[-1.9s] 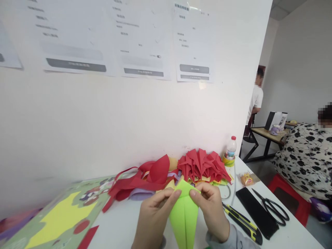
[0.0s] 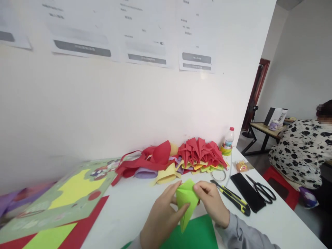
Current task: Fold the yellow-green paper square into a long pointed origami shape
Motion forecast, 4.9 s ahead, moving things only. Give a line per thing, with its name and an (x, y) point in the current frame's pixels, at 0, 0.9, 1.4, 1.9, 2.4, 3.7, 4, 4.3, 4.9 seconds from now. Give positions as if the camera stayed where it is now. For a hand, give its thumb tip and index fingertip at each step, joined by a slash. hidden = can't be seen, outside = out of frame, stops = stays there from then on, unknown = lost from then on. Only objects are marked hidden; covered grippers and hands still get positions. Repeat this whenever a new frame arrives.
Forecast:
yellow-green folded origami paper: (187, 200) (188, 244) (185, 244) (183, 244) outside (186, 246) (187, 246) (187, 246) (187, 242)
left hand: (188, 201)/(184, 181) (182, 242)/(185, 228) (171, 238)/(174, 240) (169, 234)/(172, 236) outside (187, 240)/(189, 246) (188, 240)/outside (187, 240)/(194, 237) (181, 231)/(184, 225)
right hand: (194, 185)/(192, 198) (194, 228)/(196, 228) outside/(195, 221) (196, 244)/(198, 247) (189, 236)/(196, 228) (193, 234)/(191, 216) (192, 238)/(189, 219) (193, 239)/(188, 217) (195, 226)/(193, 212)

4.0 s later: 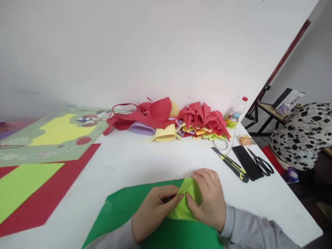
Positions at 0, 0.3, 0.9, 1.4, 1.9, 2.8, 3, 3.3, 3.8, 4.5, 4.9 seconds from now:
yellow-green folded origami paper: (186, 200) (186, 201) (184, 196) (180, 192) (180, 193) (183, 193) (184, 193) (184, 192) (182, 192) stops
left hand: (187, 195)/(189, 203) (187, 196)/(193, 193) (180, 187)/(182, 182) (164, 189)/(175, 175) (161, 199)/(181, 185) (172, 202)/(181, 206) (176, 200)/(179, 206) (178, 200)/(179, 206) (177, 196)/(178, 201) (168, 193)/(181, 183) (163, 194)/(179, 175)
right hand: (190, 194)/(190, 177) (191, 195)/(188, 176) (193, 184)/(192, 172) (193, 182)/(189, 180) (189, 199)/(184, 178) (188, 207)/(184, 179) (190, 204)/(184, 179) (191, 201)/(184, 180) (188, 199)/(184, 179) (191, 190)/(183, 180) (192, 199)/(184, 180)

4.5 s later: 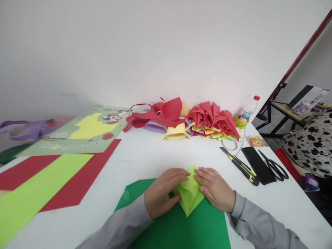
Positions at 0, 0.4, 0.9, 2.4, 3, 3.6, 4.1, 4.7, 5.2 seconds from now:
yellow-green folded origami paper: (190, 190) (189, 190) (190, 190) (197, 186) (198, 188) (197, 187) (195, 188) (190, 190) (189, 190)
left hand: (177, 189)/(189, 180) (173, 189)/(188, 172) (176, 192)/(188, 173) (184, 188)/(195, 180) (183, 191)/(196, 181) (181, 187)/(188, 180) (182, 194)/(195, 179) (183, 177)/(183, 187) (184, 177)/(188, 178)
right hand: (199, 188)/(192, 178) (200, 197)/(193, 178) (205, 181)/(199, 178) (189, 200)/(187, 191) (181, 215)/(185, 183) (181, 219)/(183, 183) (182, 215)/(183, 190) (178, 232)/(179, 187) (177, 229)/(182, 183)

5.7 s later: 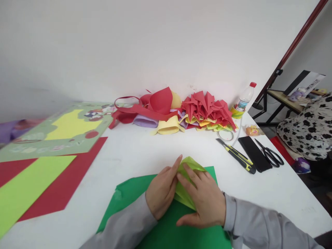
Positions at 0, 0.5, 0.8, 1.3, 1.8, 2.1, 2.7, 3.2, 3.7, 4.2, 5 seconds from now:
yellow-green folded origami paper: (187, 182) (186, 180) (187, 177) (187, 176) (185, 175) (188, 174) (189, 173) (187, 172) (189, 172) stops
left hand: (176, 174)/(182, 154) (175, 171)/(183, 165) (166, 178)/(176, 169) (176, 201)/(178, 178) (175, 189)/(174, 162) (185, 188)/(180, 160) (190, 182)/(188, 157) (184, 167)/(186, 147) (182, 167)/(184, 148) (185, 199)/(184, 174) (191, 203)/(191, 177)
right hand: (172, 231)/(177, 175) (173, 237)/(179, 171) (176, 229)/(181, 172) (168, 227)/(179, 176) (167, 221)/(179, 173) (167, 220)/(177, 170) (168, 222)/(180, 162) (168, 203)/(184, 149) (170, 194)/(185, 146) (172, 195)/(185, 151) (182, 191)/(183, 161)

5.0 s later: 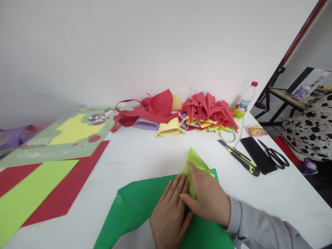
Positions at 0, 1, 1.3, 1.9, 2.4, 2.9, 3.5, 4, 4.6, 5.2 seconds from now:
left hand: (194, 207)/(193, 180) (180, 197)/(179, 174) (175, 202)/(178, 174) (178, 200)/(177, 178) (188, 206)/(189, 182) (193, 207)/(192, 183) (195, 209)/(195, 185) (196, 210)/(197, 184) (188, 178)/(193, 162) (191, 181)/(193, 162)
right hand: (183, 195)/(184, 164) (188, 183)/(186, 166) (183, 185)/(185, 168) (186, 187)/(186, 171) (186, 189)/(186, 170) (189, 180)/(190, 167) (201, 181)/(195, 166) (202, 185)/(194, 183) (193, 190)/(192, 181) (197, 191)/(191, 180)

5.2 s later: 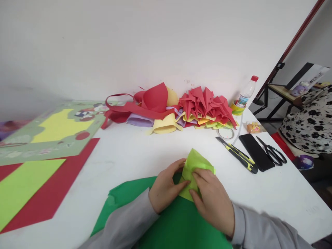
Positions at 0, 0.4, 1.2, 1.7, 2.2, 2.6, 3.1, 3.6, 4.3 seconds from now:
yellow-green folded origami paper: (194, 175) (192, 180) (191, 184) (191, 185) (192, 182) (192, 181) (193, 184) (193, 183) (190, 185)
left hand: (188, 180)/(189, 160) (184, 178)/(183, 165) (180, 183)/(186, 175) (181, 182)/(189, 175) (184, 181)/(186, 180) (186, 182)/(186, 182) (184, 181)/(185, 177) (185, 180)/(186, 174) (188, 172)/(187, 154)
right hand: (194, 190)/(188, 179) (191, 188)/(184, 179) (192, 180)/(191, 185) (185, 187)/(184, 178) (189, 178)/(189, 171) (186, 179)/(189, 179) (206, 161)/(207, 150) (201, 165)/(197, 160) (193, 172)/(190, 156)

